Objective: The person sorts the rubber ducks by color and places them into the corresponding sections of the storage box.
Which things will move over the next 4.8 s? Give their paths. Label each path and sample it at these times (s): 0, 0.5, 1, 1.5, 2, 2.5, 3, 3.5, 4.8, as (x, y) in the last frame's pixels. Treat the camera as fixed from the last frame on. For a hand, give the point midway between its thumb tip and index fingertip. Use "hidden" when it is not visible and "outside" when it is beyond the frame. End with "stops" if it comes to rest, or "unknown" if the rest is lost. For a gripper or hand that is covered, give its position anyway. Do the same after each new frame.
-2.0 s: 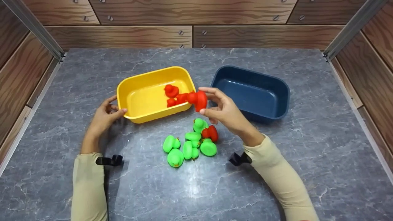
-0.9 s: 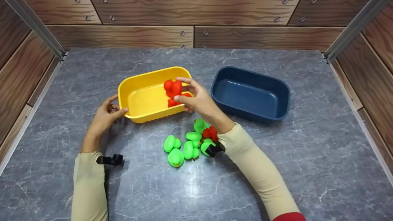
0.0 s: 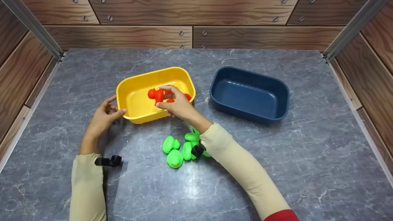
red rubber duck: (157, 95) (135, 110) stops
red rubber duck: (209, 134) (209, 134) (209, 134) (209, 134) (209, 134) (209, 134) (209, 134) (210, 133) (204, 105)
right hand: (164, 99) (168, 98) (181, 99) (197, 105) (210, 116) (215, 127) (215, 134) (216, 136) (209, 110)

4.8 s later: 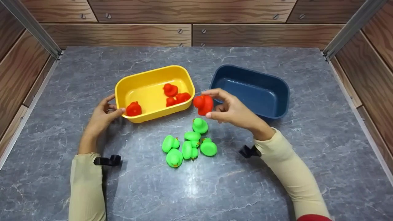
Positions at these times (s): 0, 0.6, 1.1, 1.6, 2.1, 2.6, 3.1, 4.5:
red rubber duck: (204, 104) (186, 91) (173, 88) (168, 89) (166, 91) (146, 109) stops
left hand: (129, 105) (129, 105) (128, 105) (128, 104) (129, 105) (129, 104) (128, 105) (142, 101)
right hand: (209, 108) (193, 94) (180, 92) (174, 93) (172, 96) (178, 96) (189, 104) (253, 93)

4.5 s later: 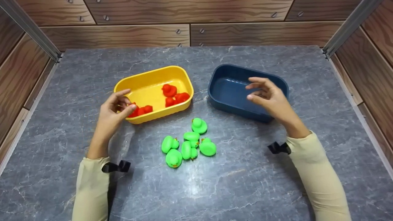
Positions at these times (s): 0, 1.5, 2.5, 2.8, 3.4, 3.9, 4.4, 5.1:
green rubber duck: (208, 147) (208, 147) (208, 147) (208, 147) (208, 148) (210, 146) (217, 139) (226, 112)
left hand: (141, 102) (208, 132) (218, 145) (218, 146) (215, 149) (215, 147) (220, 139) (226, 113)
right hand: (252, 92) (291, 86) (285, 90) stops

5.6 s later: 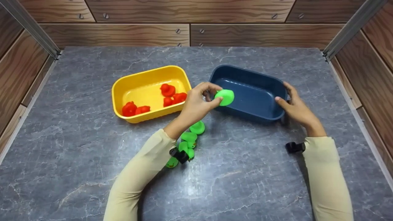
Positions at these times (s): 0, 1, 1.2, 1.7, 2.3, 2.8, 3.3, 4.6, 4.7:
green rubber duck: (225, 97) (228, 85) (228, 85) (246, 107) stops
left hand: (227, 98) (232, 87) (232, 86) (230, 87) (219, 100) (216, 114) (209, 122) (201, 128) (201, 128)

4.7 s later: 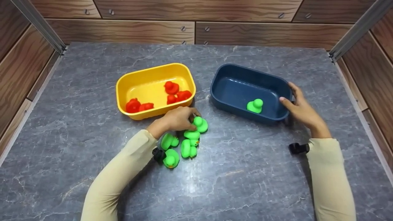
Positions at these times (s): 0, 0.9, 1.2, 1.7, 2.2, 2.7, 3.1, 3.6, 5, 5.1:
green rubber duck: (200, 125) (206, 119) (207, 116) (214, 111) (224, 101) (241, 94) (247, 88) (247, 82) (219, 90) (219, 90)
left hand: (204, 127) (208, 121) (210, 119) (217, 114) (226, 105) (241, 98) (248, 93) (247, 87) (239, 87) (238, 86)

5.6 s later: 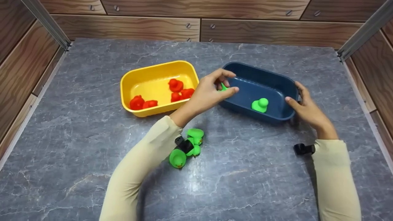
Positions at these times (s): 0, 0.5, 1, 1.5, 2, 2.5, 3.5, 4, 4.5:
green rubber duck: (194, 149) (194, 149) (194, 149) (194, 149) (194, 149) (192, 147) (198, 148) (211, 141) (230, 118)
left hand: (241, 87) (225, 111) (211, 125) (203, 137) (199, 145) (198, 149) (203, 149) (213, 141) (229, 119)

